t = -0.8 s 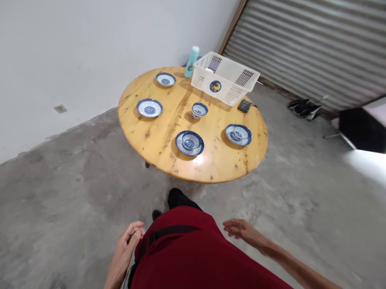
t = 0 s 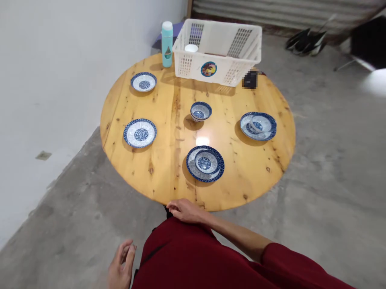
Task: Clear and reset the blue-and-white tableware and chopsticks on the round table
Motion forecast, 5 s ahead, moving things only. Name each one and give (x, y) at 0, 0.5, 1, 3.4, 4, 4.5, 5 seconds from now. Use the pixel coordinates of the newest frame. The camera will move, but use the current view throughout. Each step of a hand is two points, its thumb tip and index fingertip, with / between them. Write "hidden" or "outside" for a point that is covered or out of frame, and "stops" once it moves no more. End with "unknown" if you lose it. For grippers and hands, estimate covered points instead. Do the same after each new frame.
small blue-and-white bowl: (201, 111) (201, 111) (201, 111) (202, 106) (155, 149) (132, 147) (127, 145)
left hand: (134, 245)/(133, 244) (127, 195)/(127, 196) (90, 169)/(94, 170) (116, 145)/(117, 148) (123, 127)/(125, 133) (131, 127)/(130, 130) (130, 126)/(129, 129)
right hand: (174, 213)/(166, 212) (168, 191)/(164, 188) (128, 184)/(127, 179) (207, 114)/(205, 115) (157, 154)/(160, 153) (131, 152)/(138, 154) (126, 148)/(133, 152)

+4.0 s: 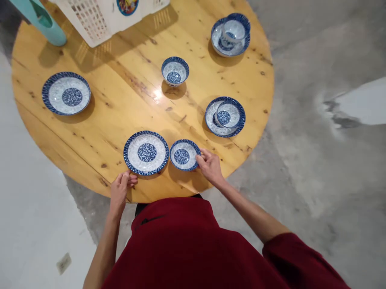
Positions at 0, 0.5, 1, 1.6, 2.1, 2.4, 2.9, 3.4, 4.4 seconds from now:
small blue-and-white bowl: (185, 155) (164, 179) (161, 182) (156, 178) (151, 165) (146, 156) (142, 154) (141, 157) (135, 156)
left hand: (128, 172)/(131, 173) (132, 162)/(132, 165) (129, 162)/(131, 166) (129, 161)/(130, 164) (129, 161)/(130, 164) (121, 160)/(123, 161) (128, 152)/(131, 159) (129, 150)/(130, 153) (111, 147)/(118, 148)
right hand: (196, 157)/(192, 153) (175, 184)/(175, 175) (170, 187)/(172, 181) (166, 183)/(167, 175) (161, 170)/(162, 162) (156, 161)/(158, 152) (155, 156)/(158, 147) (156, 158)/(158, 152) (169, 133)/(168, 135)

